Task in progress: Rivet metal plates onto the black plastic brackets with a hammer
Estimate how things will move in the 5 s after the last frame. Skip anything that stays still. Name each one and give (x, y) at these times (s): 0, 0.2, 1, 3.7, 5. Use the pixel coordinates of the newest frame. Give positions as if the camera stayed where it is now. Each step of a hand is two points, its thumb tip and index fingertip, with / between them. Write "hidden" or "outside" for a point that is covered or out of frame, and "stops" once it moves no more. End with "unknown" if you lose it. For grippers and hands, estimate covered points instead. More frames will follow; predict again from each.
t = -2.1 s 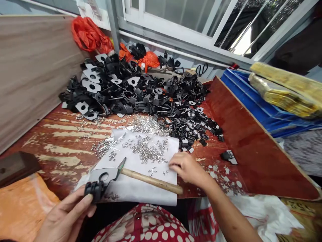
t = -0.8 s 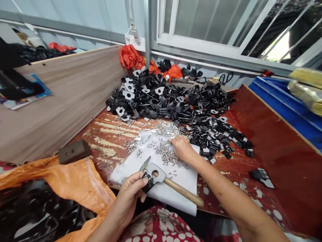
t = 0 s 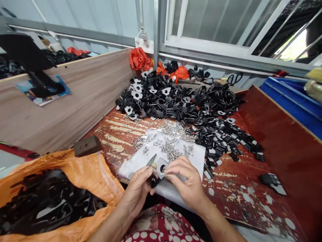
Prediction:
black plastic bracket: (158, 171) (155, 176) (150, 180) hidden hidden
black plastic bracket: hidden hidden hidden (173, 131) (181, 181)
left hand: (154, 168)/(156, 174) (152, 168)/(154, 171) (146, 181)/(146, 183) (155, 182)/(155, 164) (182, 187)/(183, 189)
right hand: (167, 173)/(164, 175) (159, 174)/(156, 177) (156, 182)/(151, 186) (175, 142)/(174, 143) (185, 178)/(177, 175)

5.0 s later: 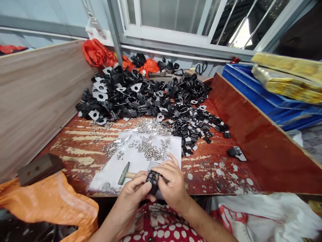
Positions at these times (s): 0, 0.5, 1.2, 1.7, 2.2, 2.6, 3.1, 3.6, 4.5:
wooden-handled hammer: (132, 175) (132, 175) (132, 175) (132, 175) (132, 175) (132, 175) (132, 175) (147, 180) (140, 178)
black plastic bracket: (153, 177) (146, 176) (145, 172) (137, 175) (127, 175) (125, 176) (120, 186) (109, 212) hidden
left hand: (153, 184)/(156, 185) (143, 181)/(146, 185) (147, 179)/(145, 190) (134, 179)/(131, 190) (116, 175)/(123, 179) (121, 175)/(125, 179) (107, 192)/(115, 190) (102, 200)/(111, 198) unknown
right hand: (158, 173)/(148, 173) (158, 172)/(150, 170) (149, 187)/(140, 183) (157, 138)/(155, 140) (155, 143)/(151, 146) (125, 180)/(125, 186) (127, 189)/(121, 196) (156, 182)/(153, 180) (148, 185)/(144, 178)

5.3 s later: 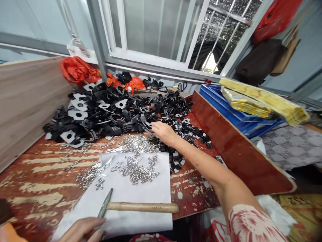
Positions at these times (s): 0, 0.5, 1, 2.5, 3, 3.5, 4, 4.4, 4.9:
black plastic bracket: (147, 125) (119, 192) (107, 200) (133, 206) (129, 206) (122, 210) (113, 214) (113, 213) (108, 217)
small black plastic clip: hidden hidden (189, 160) (131, 213) (128, 214) (121, 219) (111, 224) (110, 224) (107, 227)
right hand: (153, 133)/(153, 133) (146, 186)/(137, 187) (192, 158)/(187, 158) (151, 195)/(140, 194) (164, 171)/(163, 174) (145, 180)/(141, 172) (149, 150)/(146, 150) (157, 162)/(154, 165) (133, 169)/(132, 171)

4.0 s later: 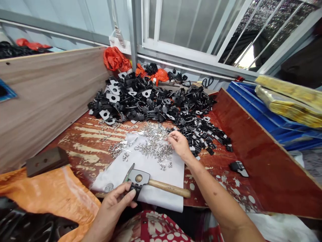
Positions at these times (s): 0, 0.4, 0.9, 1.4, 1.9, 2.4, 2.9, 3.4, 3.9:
wooden-handled hammer: (157, 184) (157, 184) (157, 184) (157, 184) (157, 184) (157, 184) (157, 184) (144, 180) (146, 188)
black plastic bracket: (137, 182) (137, 181) (134, 182) (138, 185) (115, 182) (119, 179) (124, 180) (103, 216) (120, 205)
small black plastic clip: (135, 188) (134, 188) (132, 189) (125, 189) (118, 190) (109, 190) hidden hidden hidden
left hand: (136, 189)/(133, 194) (135, 191)/(133, 195) (134, 191)/(132, 196) (143, 198)/(138, 210) (113, 187)/(107, 202) (106, 177)/(116, 183) (120, 181)/(121, 187) (96, 210)/(103, 201) (115, 190)/(121, 200)
right hand: (170, 138)/(166, 138) (175, 151)/(171, 153) (153, 151)/(152, 153) (137, 217)/(142, 194) (127, 152)/(125, 155) (133, 166)/(130, 169) (125, 191)/(114, 195) (142, 187)/(144, 185) (154, 192)/(142, 179)

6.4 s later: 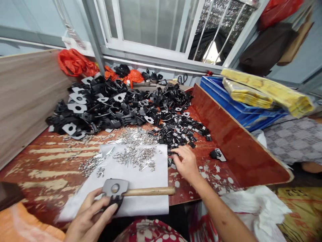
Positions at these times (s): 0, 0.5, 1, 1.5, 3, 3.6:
black plastic bracket: (115, 192) (130, 192) (120, 185) (128, 189) (104, 195) (92, 213)
small black plastic clip: (171, 153) (129, 194) (118, 193) hidden hidden hidden
left hand: (116, 210)/(115, 206) (129, 196)/(133, 196) (117, 196)/(118, 195) (132, 198)/(126, 212) (99, 196)/(105, 198) (98, 217)/(91, 215)
right hand: (175, 154)/(170, 153) (138, 189)/(130, 192) (162, 154)/(158, 155) (134, 204)/(127, 207) (108, 198)/(102, 205) (97, 214)/(93, 224)

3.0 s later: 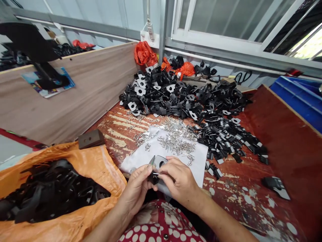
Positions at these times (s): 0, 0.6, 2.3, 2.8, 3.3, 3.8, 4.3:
black plastic bracket: (158, 168) (148, 177) hidden hidden hidden hidden hidden
black plastic bracket: hidden hidden hidden (203, 125) (174, 184) (188, 180) (176, 180)
small black plastic clip: hidden hidden hidden hidden (215, 171) (188, 182) (175, 184)
left hand: (154, 167)/(156, 170) (153, 184)/(146, 178) unknown
right hand: (162, 173)/(158, 176) (155, 181)/(149, 186) (188, 133)/(183, 134) (212, 130)/(205, 127) (226, 178)/(216, 164) (195, 178)/(189, 175) (180, 188)/(171, 180)

